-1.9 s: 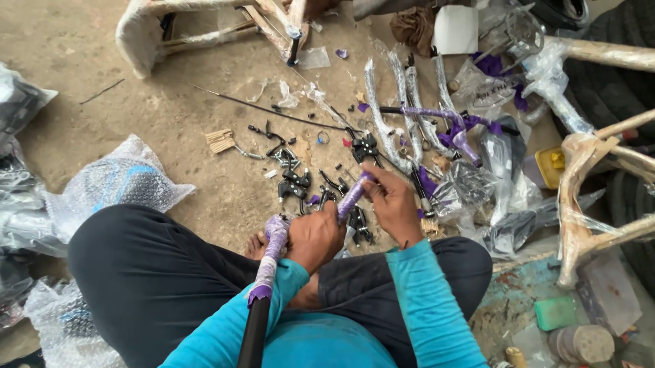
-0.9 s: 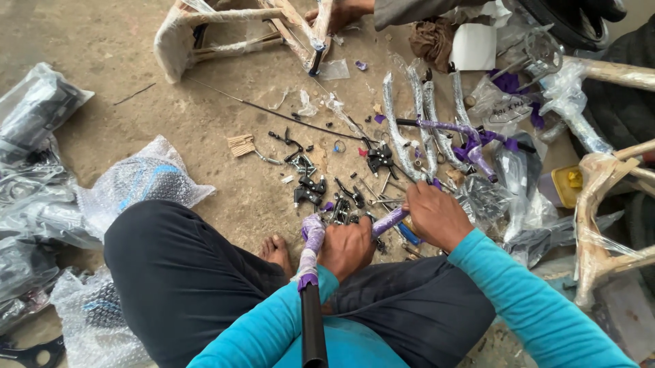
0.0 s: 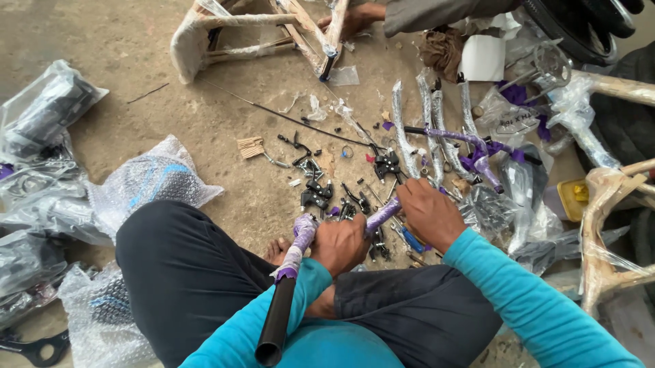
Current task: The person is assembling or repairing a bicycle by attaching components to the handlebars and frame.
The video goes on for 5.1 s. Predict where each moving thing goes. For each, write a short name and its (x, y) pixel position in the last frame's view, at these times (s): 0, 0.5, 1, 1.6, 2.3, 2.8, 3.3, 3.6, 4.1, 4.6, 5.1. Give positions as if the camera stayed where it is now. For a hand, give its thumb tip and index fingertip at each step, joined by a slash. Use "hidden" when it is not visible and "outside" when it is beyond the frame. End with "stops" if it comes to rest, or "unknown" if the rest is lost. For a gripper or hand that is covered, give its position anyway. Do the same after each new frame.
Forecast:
black handlebar with stem in purple wrapping: (305, 231) (301, 234) (302, 226) (295, 225) (288, 226) (281, 232) (276, 237) (293, 238) (308, 228) (311, 188) (314, 178)
clear plastic wrapping film: (382, 215) (376, 210) (379, 220) (374, 225) (365, 214) (358, 213) (352, 204) (363, 206) (331, 244) (368, 221) (366, 221)
left hand: (368, 232)/(356, 232) (364, 228)/(354, 227) (365, 233)/(355, 230) (358, 245)/(352, 232) (366, 243)/(345, 216) (354, 240)/(336, 223) (343, 231)/(327, 226) (362, 231)/(340, 224) (356, 243)/(352, 234) (360, 241)/(348, 217) (359, 236)/(351, 215)
right hand: (407, 205)/(407, 201) (403, 201)/(398, 194) (405, 210)/(389, 190) (402, 219)/(400, 211) (386, 207)/(385, 190) (377, 201)/(372, 205) (373, 207)/(376, 209) (378, 204)/(382, 209) (348, 248)/(350, 238) (398, 232)/(392, 211) (390, 232)/(387, 215)

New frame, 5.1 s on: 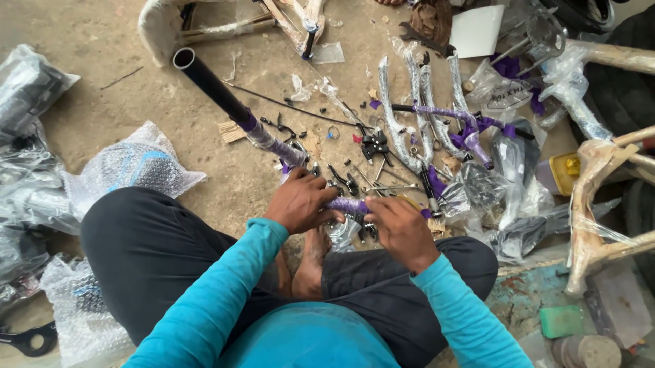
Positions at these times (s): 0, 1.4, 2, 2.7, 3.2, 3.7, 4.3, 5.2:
black handlebar with stem in purple wrapping: (293, 160) (280, 201) (281, 208) (254, 218) (268, 228) (269, 224) (278, 239) (267, 233)
clear plastic wrapping film: (346, 205) (352, 203) (327, 202) (321, 219) (330, 231) (322, 220) (318, 237) hidden
left hand: (340, 220)/(332, 199) (341, 223)/(336, 208) (336, 217)/(333, 169) (333, 242)/(314, 193) (329, 266)/(335, 225) (319, 238)/(314, 198) (326, 237)/(323, 202) (325, 277)/(324, 258)
right hand: (370, 216)/(366, 199) (361, 198)/(365, 198) (339, 227)/(339, 222) (332, 210)/(329, 206) (330, 235)/(331, 237) (322, 227)/(330, 201) (315, 238)/(317, 225) (328, 278)/(320, 273)

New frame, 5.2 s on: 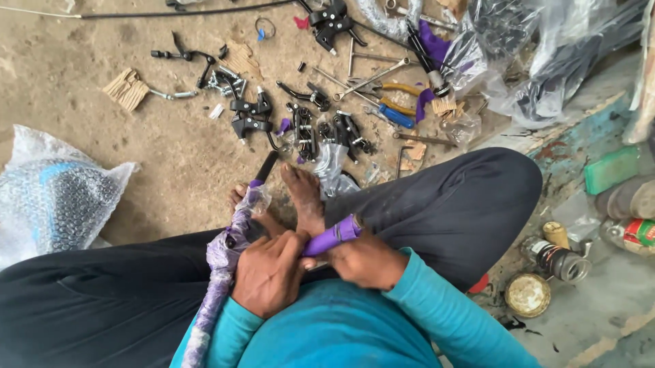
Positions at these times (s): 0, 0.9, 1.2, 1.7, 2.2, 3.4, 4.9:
black handlebar with stem in purple wrapping: (227, 248) (170, 239) (183, 239) (259, 210) (268, 201) (203, 201) (258, 168)
left hand: (315, 263)/(307, 242) (242, 195)/(228, 192) (261, 203)/(237, 176) (325, 187)/(319, 163) (333, 191)/(314, 137) (286, 202)/(283, 183) (318, 165)/(320, 152)
right hand: (325, 254)/(315, 252) (513, 192)/(508, 167) (289, 169)/(301, 101) (339, 159)/(337, 156) (353, 141)/(361, 145) (334, 126)/(331, 124) (350, 131)/(349, 104)

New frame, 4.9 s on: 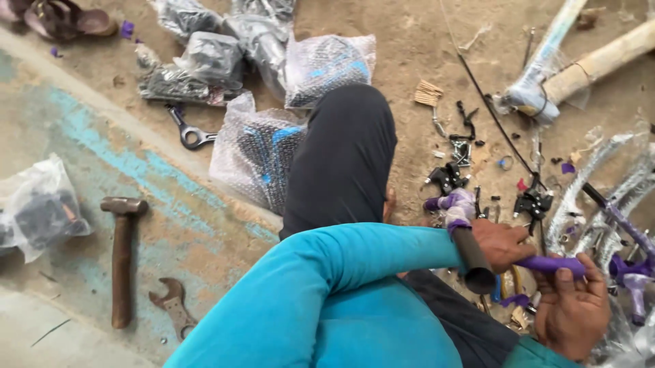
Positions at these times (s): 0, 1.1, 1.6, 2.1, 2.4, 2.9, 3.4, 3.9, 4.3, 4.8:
black handlebar with stem in purple wrapping: (460, 208) (492, 185) (490, 169) (494, 177) (469, 145) (475, 154) (489, 176) (486, 182) (486, 152) (464, 202)
small purple wrapping scrap: hidden hidden hidden (567, 255) (528, 291) (595, 190) stops
long purple wrapping strip: hidden hidden (517, 240) (512, 257) (514, 206) (524, 230) (504, 243) (479, 245) outside outside
left hand: (515, 261)/(522, 256) (479, 255)/(490, 231) (489, 240)/(494, 217) (480, 253)/(491, 231) (491, 214)/(490, 191) (490, 229)/(495, 205) (473, 249)/(484, 227) (474, 255)/(479, 233) (487, 227)/(489, 207) (446, 276)/(471, 249)
right hand: (564, 274)/(579, 261) (555, 262)/(562, 246) (541, 271)/(550, 263) (566, 254)/(563, 242) (517, 288)/(518, 280) (535, 239)/(524, 212) (529, 247)/(507, 228) (478, 261)/(494, 242) (491, 367)/outside (466, 284)/(481, 264)

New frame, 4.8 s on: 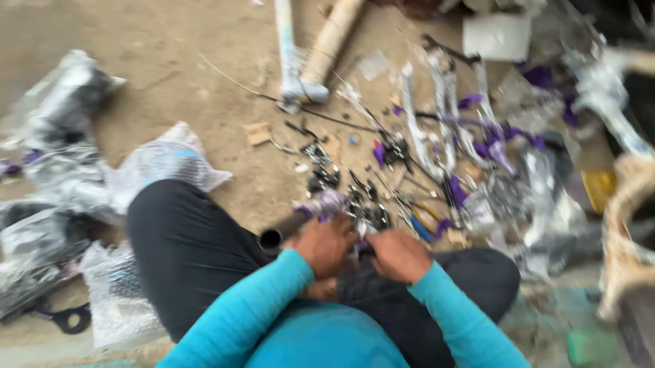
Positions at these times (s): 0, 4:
black handlebar with stem in purple wrapping: (327, 204) (302, 271)
left hand: (350, 269)/(354, 236) (63, 285)/(55, 282)
right hand: (369, 264)/(369, 241) (550, 225)/(543, 218)

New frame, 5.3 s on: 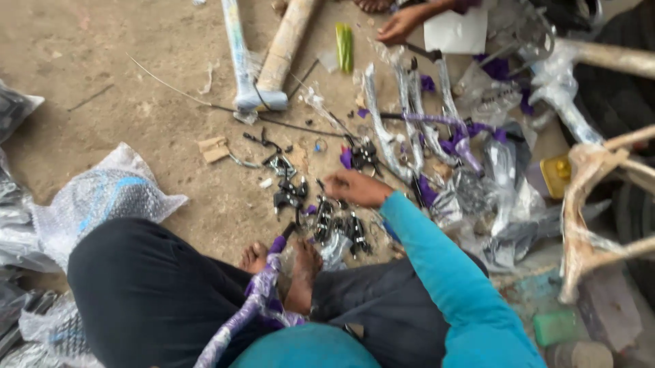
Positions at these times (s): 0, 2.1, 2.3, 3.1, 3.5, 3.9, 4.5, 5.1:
black handlebar with stem in purple wrapping: (264, 286) (293, 279) (314, 237) (367, 165) (322, 169) (322, 166) (311, 271) (298, 283)
right hand: (329, 193)/(327, 183) (328, 312)/(322, 290) (334, 270)/(327, 255) (332, 206)/(340, 186) (304, 213)/(310, 198) (304, 258)/(304, 216) (306, 254)/(303, 245) (304, 260)/(302, 260)

